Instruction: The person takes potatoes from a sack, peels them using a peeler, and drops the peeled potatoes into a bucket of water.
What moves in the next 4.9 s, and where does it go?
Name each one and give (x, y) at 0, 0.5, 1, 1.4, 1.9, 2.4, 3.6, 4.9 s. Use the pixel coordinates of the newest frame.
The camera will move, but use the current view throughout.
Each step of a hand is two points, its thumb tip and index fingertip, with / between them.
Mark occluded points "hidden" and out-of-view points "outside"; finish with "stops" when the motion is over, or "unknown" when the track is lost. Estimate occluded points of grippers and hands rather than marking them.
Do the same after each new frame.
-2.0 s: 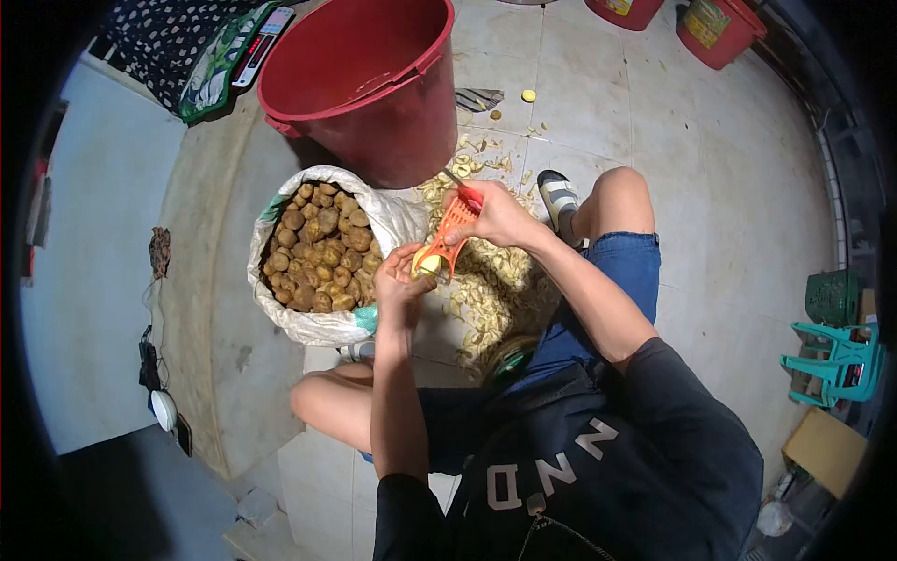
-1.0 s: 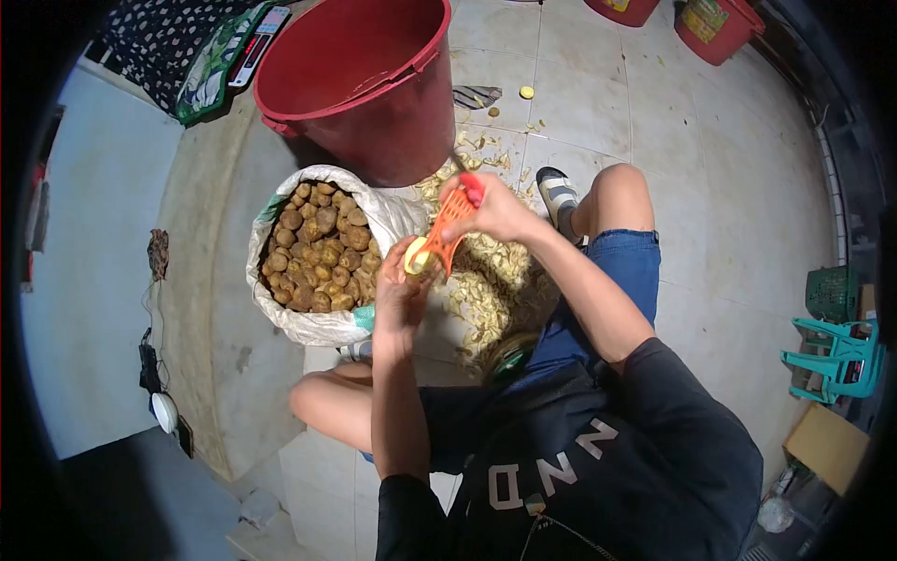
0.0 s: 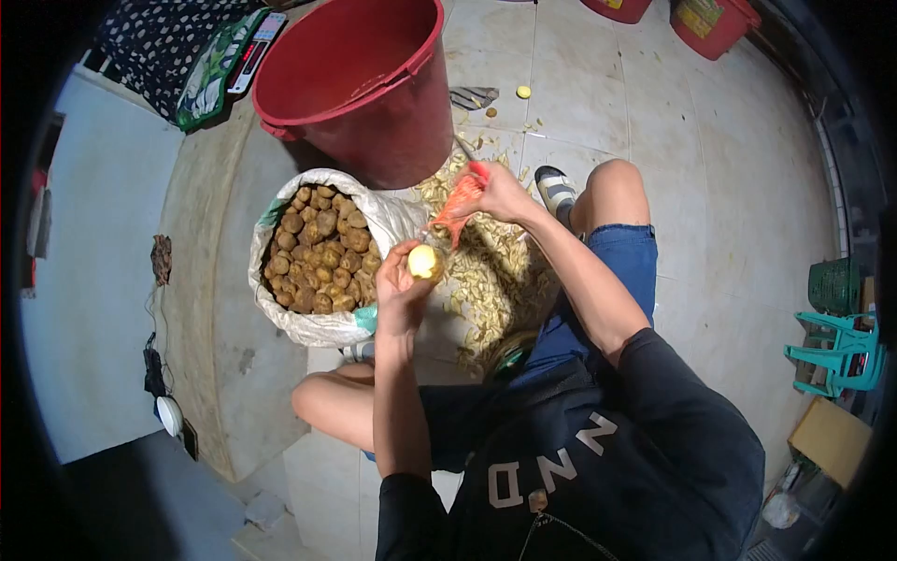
orange peeler: (458, 206) (442, 229) (447, 223) (453, 203) (436, 222) (424, 239) (447, 207) (482, 177)
red-handled knife: (475, 167) (458, 177) (467, 171) (474, 159) (466, 169) (448, 200) (478, 166) (523, 135)
small potato: (425, 262) (422, 261) (409, 258) (408, 255) (407, 253) (401, 267) (407, 267) (295, 79)
left hand: (433, 286)/(418, 248) (428, 277)/(412, 243) (409, 272)/(404, 238) (402, 275)/(401, 241) (400, 270)/(409, 235) (376, 257)/(382, 242) (399, 258)/(402, 255) (297, 123)/(316, 118)
right hand: (455, 221)/(457, 193) (441, 234)/(441, 200) (442, 229)/(442, 195) (446, 210)/(448, 181) (437, 223)/(438, 186) (428, 237)/(428, 205) (445, 208)/(451, 185) (484, 171)/(492, 145)

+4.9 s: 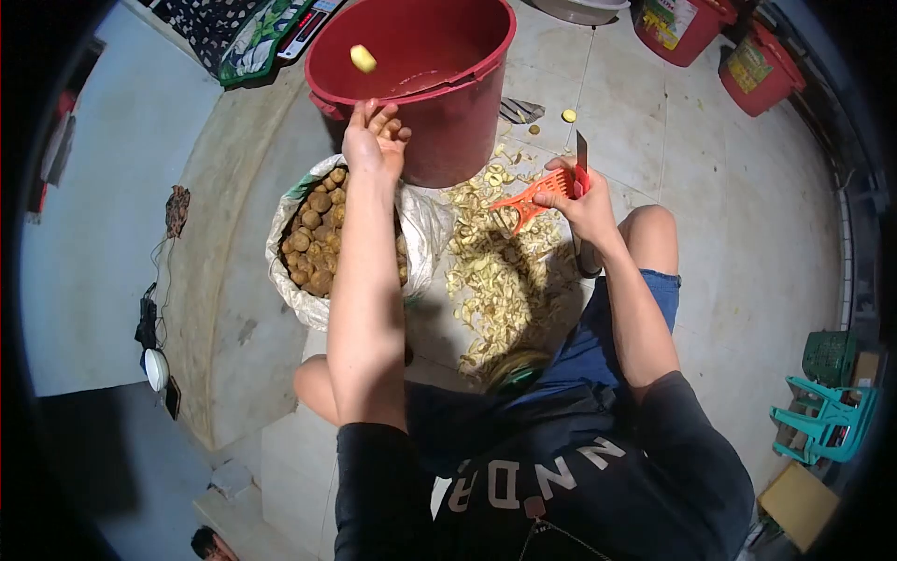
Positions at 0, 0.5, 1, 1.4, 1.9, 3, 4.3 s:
orange peeler: (534, 199) (521, 213) (497, 214) (476, 274) (483, 266) (487, 271) (513, 199)
red-handled knife: (582, 167) (551, 188) (528, 174) (471, 246) (477, 235) (486, 230) (542, 158)
round potato: hidden hidden (427, 222) (435, 242) (438, 245) (420, 242) (458, 265)
left hand: (357, 103)/(377, 102) (393, 227)/(379, 222) (425, 236)/(427, 211) (444, 257)/(433, 226) (447, 261)/(436, 231) (416, 255)/(416, 226) (463, 287)/(457, 249)
right hand: (538, 195)/(549, 170) (526, 206)/(533, 178) (496, 213)/(505, 187) (485, 262)/(483, 238) (491, 253)/(490, 240) (493, 265)/(498, 238) (506, 207)/(515, 182)

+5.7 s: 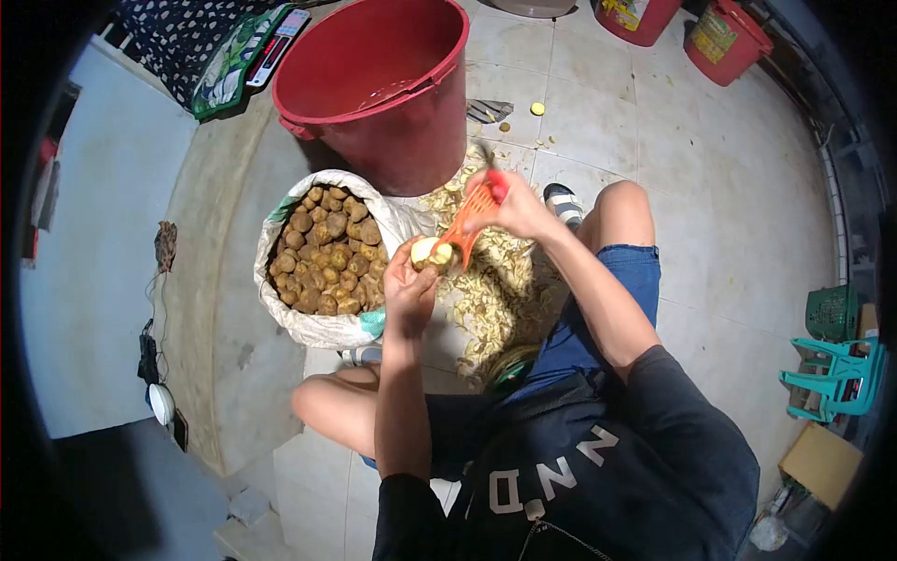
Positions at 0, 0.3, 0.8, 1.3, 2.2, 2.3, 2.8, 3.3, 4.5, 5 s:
orange peeler: (468, 220) (466, 223) (467, 222) (472, 213) (474, 208) (475, 207) (480, 200) (481, 199) (473, 207) (465, 221)
red-handled knife: (493, 175) (488, 175) (492, 175) (503, 166) (504, 166) (505, 164) (513, 160) (515, 159) (508, 164) (501, 170)
right hand: (466, 222)/(472, 194) (466, 227)/(471, 199) (461, 227)/(469, 196) (468, 218)/(474, 189) (469, 216)/(476, 189) (470, 212)/(479, 186) (477, 208)/(482, 182) (475, 206)/(482, 179) (468, 210)/(477, 183) (463, 224)/(467, 191)

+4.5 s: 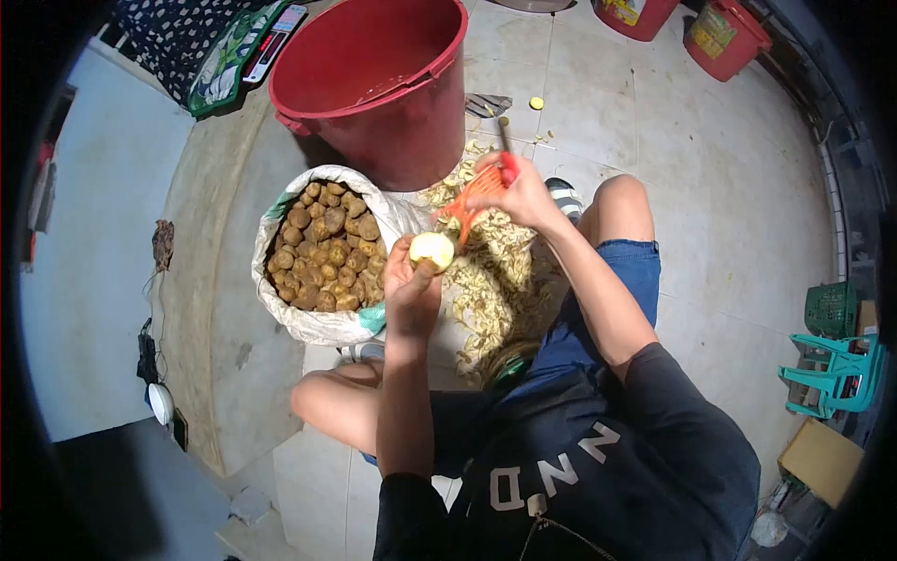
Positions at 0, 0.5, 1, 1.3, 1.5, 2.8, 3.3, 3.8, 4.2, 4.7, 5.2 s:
orange peeler: (472, 201) (464, 215) (472, 204) (464, 212) (461, 221) (463, 228) (477, 202) (448, 273) (460, 251) (457, 265) (462, 257)
red-handled knife: (507, 157) (501, 164) (506, 159) (502, 163) (497, 167) (489, 173) (510, 154) (442, 246) (455, 216) (450, 225) (454, 218)
round potato: (432, 252) (429, 248) (406, 241) (424, 249) (432, 256) (433, 253) (413, 250) (402, 243) (418, 247) (411, 245) (410, 249)
left hand: (431, 265)/(419, 232) (418, 258)/(413, 225) (400, 252)/(399, 225) (428, 259)/(417, 227) (447, 276)/(423, 234) (435, 269)/(424, 234) (412, 263)/(408, 226) (405, 257)/(395, 228) (419, 266)/(403, 233) (414, 267)/(399, 234) (405, 262)/(399, 232)
right hand: (467, 204)/(476, 176) (463, 218)/(466, 185) (467, 208)/(474, 177) (460, 215)/(466, 185) (459, 224)/(459, 188) (462, 234)/(463, 194) (475, 207)/(480, 177) (454, 262)/(447, 234) (467, 228)/(462, 216) (466, 241)/(461, 231) (474, 231)/(466, 218)

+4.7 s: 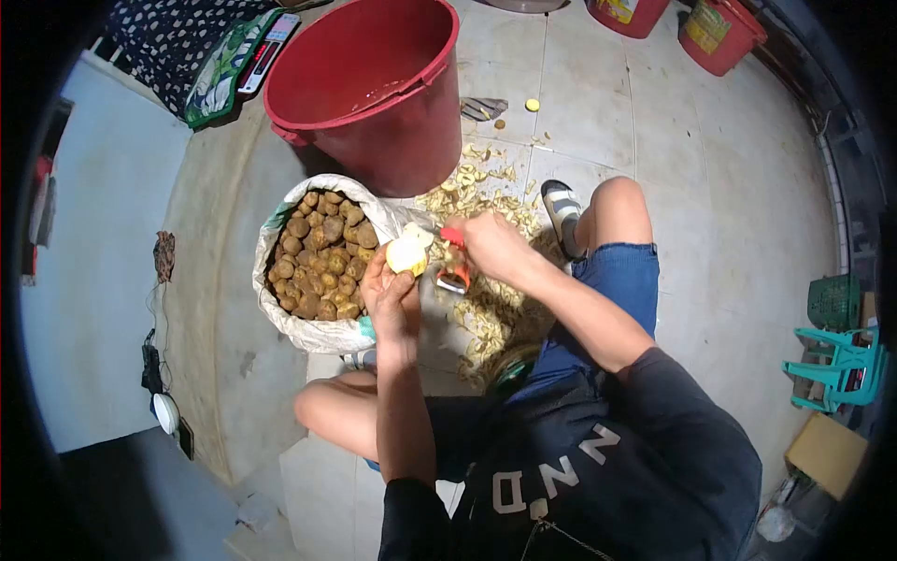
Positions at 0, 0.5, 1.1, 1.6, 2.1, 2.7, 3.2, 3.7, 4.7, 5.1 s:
orange peeler: (454, 273) (459, 265) (497, 226) (500, 238) (494, 229) (448, 227) (435, 263) (461, 204) (441, 256) (447, 238)
red-handled knife: (446, 233) (450, 226) (504, 181) (502, 198) (493, 193) (468, 189) (459, 229) (493, 161) (469, 213) (478, 192)
round potato: (406, 255) (406, 259) (409, 169) hidden hidden hidden hidden hidden hidden hidden
oblong potato: hidden hidden hidden hidden hidden (388, 239) (411, 266) (425, 276) (422, 279) (415, 272)
left hand: (410, 277)/(395, 244) (401, 272)/(395, 242) (372, 166)/(408, 164) (362, 245)/(349, 242) (346, 226)/(347, 229) (365, 227)/(381, 221) (391, 247)/(410, 244) (405, 254)/(422, 254) (405, 254)/(419, 249) (393, 253)/(407, 247)
right hand: (463, 249)/(457, 239) (470, 238)/(462, 226) (503, 221)/(513, 192) (501, 231)/(511, 202) (496, 222)/(504, 198) (449, 230)/(466, 203) (439, 265)/(440, 224) (451, 210)/(460, 184) (440, 259)/(439, 221) (446, 237)/(451, 210)

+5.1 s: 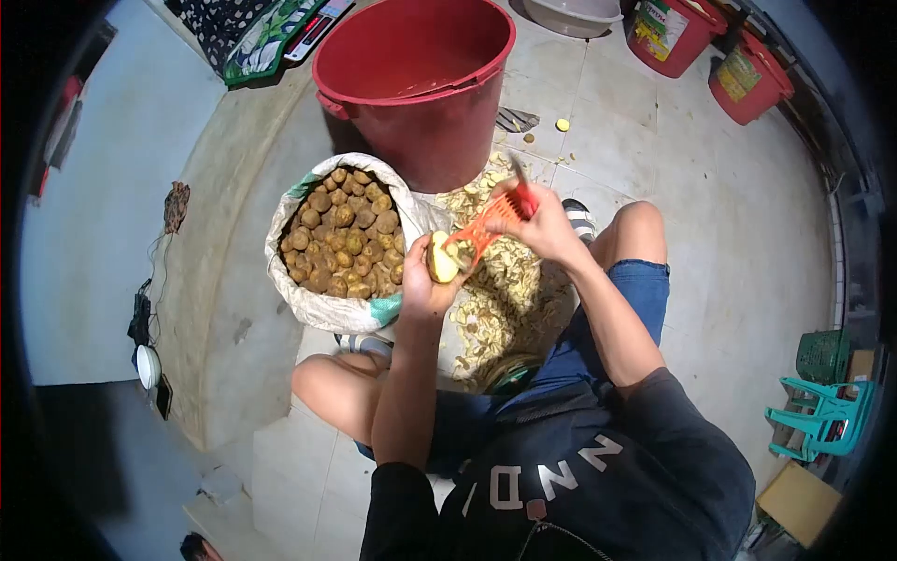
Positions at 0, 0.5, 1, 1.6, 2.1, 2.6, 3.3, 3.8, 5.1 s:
orange peeler: (486, 227) (475, 243) (506, 194) (501, 197) (470, 244) (482, 230) (473, 257) (496, 203) (486, 204)
red-handled knife: (523, 189) (510, 205) (548, 162) (542, 166) (501, 213) (521, 190) (505, 233) (542, 164) (521, 168)
left hand: (426, 236)/(441, 232) (437, 242)/(451, 238) (437, 241)/(455, 243) (434, 241)/(454, 243) (429, 240)/(452, 236) (433, 235)/(454, 236) (440, 237)/(457, 235) (433, 240)/(450, 241) (434, 236)/(458, 231)
right hand: (487, 225)/(494, 202) (485, 229)/(493, 196) (504, 193)/(512, 174) (500, 196)/(510, 177) (479, 238)/(482, 208) (481, 229)/(491, 201) (481, 248)/(485, 213) (498, 202)/(505, 178) (485, 204)/(495, 179)

